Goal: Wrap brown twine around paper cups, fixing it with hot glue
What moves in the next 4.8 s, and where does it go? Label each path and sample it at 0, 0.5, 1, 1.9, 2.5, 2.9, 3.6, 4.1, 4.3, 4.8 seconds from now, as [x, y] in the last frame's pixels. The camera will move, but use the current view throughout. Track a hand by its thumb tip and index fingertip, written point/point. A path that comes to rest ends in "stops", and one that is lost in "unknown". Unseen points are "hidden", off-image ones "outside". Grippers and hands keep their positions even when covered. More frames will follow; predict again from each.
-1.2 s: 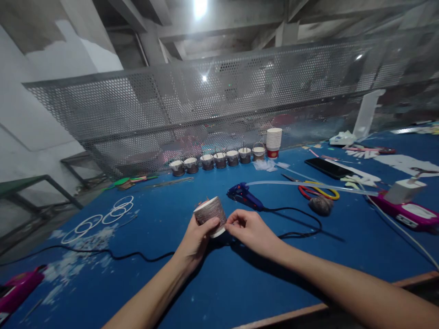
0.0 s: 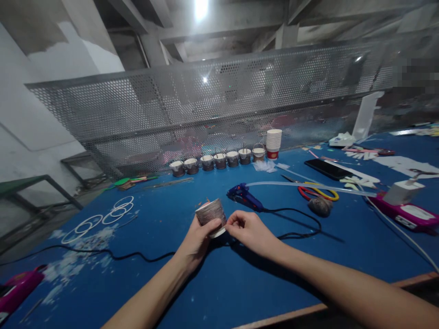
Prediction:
twine-wrapped paper cup: [211, 218] [212, 217] [211, 216] [209, 212] [205, 209] [205, 211] [199, 210] stops
blue hot glue gun: [243, 194] [243, 194] [243, 194] [243, 194] [243, 194] [241, 201] [238, 220] [236, 228] stops
left hand: [221, 218]/[216, 206] [219, 217]/[216, 207] [217, 217]/[213, 207] [216, 216]/[205, 201] [208, 211]/[198, 200] [210, 212]/[198, 204] [205, 208]/[192, 201] stops
right hand: [227, 227]/[229, 232] [228, 225]/[229, 230] [229, 225]/[231, 229] [229, 228]/[228, 234] [260, 230]/[258, 231] unknown

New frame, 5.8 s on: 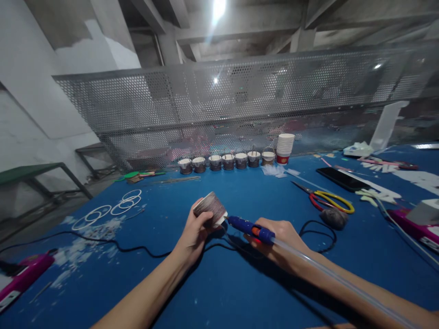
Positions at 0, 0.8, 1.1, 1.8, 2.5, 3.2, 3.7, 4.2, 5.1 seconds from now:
blue hot glue gun: [252, 230] [250, 236] [252, 233] [251, 236] [252, 232] [253, 231] [257, 220] [256, 199] [257, 203]
right hand: [249, 237]/[255, 240] [248, 243]/[254, 245] [247, 239]/[255, 243] [247, 241]/[253, 245] [248, 238]/[255, 245] [248, 236]/[258, 245] [250, 226]/[262, 239] [254, 200]/[257, 208] [220, 232]/[226, 223]

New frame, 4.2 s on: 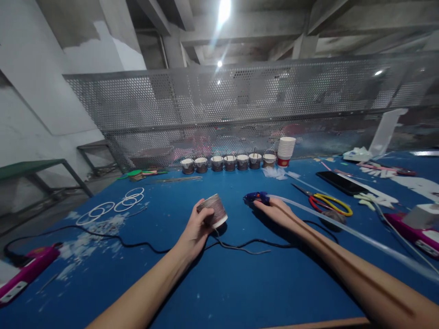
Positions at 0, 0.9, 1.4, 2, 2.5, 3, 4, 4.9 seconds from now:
left hand: [215, 210]/[209, 198] [216, 207]/[207, 202] [218, 208]/[206, 204] [224, 210]/[219, 213] [223, 209]/[219, 211] [223, 209]/[217, 209] [222, 209]/[218, 207] [220, 208]/[213, 204]
right hand: [256, 201]/[258, 208] [222, 229]/[229, 222] [226, 227]/[227, 233] [226, 223]/[225, 228] [228, 222]/[228, 226] [229, 222]/[230, 226] stops

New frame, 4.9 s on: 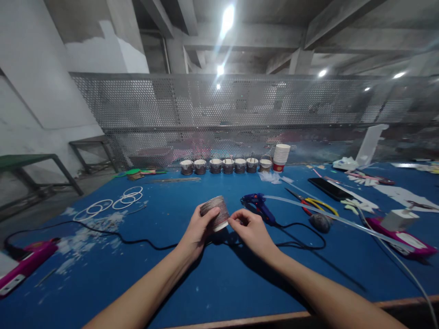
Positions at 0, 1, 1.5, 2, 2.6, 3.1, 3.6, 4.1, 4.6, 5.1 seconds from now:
twine-wrapped paper cup: [215, 213] [216, 212] [216, 212] [217, 212] [215, 209] [217, 210] [220, 212] [222, 213] [217, 211] [210, 203]
left hand: [220, 207]/[213, 204] [222, 212]/[214, 202] [221, 212]/[213, 199] [223, 215]/[214, 201] [218, 212]/[210, 196] [220, 212]/[210, 197] [226, 215]/[213, 201] [228, 216]/[216, 200] [220, 213]/[212, 198] [215, 204]/[209, 198]
right hand: [230, 220]/[230, 224] [229, 222]/[230, 227] [231, 220]/[231, 226] [232, 220]/[232, 226] [247, 256]/[238, 246] [251, 226]/[248, 228] [235, 222]/[235, 228] [237, 223]/[238, 230] [247, 213]/[249, 222] [263, 208]/[278, 220]

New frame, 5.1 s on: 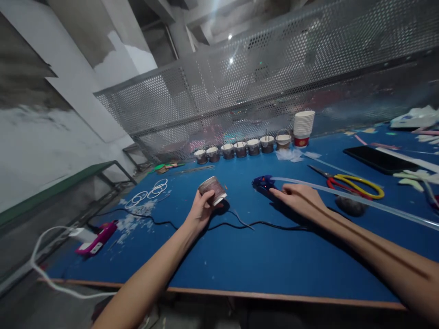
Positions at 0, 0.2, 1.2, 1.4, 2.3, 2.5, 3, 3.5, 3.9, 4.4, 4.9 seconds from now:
twine-wrapped paper cup: [213, 191] [215, 194] [232, 183] [230, 186] stops
blue hot glue gun: [265, 186] [266, 187] [269, 196] [270, 202] [266, 210] [268, 208] [266, 211] stops
left hand: [216, 192]/[212, 186] [219, 193]/[214, 187] [235, 184]/[229, 173] [231, 186]/[226, 176] [233, 188]/[221, 174] stops
right hand: [271, 192]/[288, 205] [270, 193]/[283, 198] [271, 204]/[273, 207] [266, 206]/[275, 215] [259, 213]/[269, 222] [260, 211]/[271, 221] [260, 213]/[270, 223] [260, 212]/[270, 222] [260, 214]/[269, 224] stops

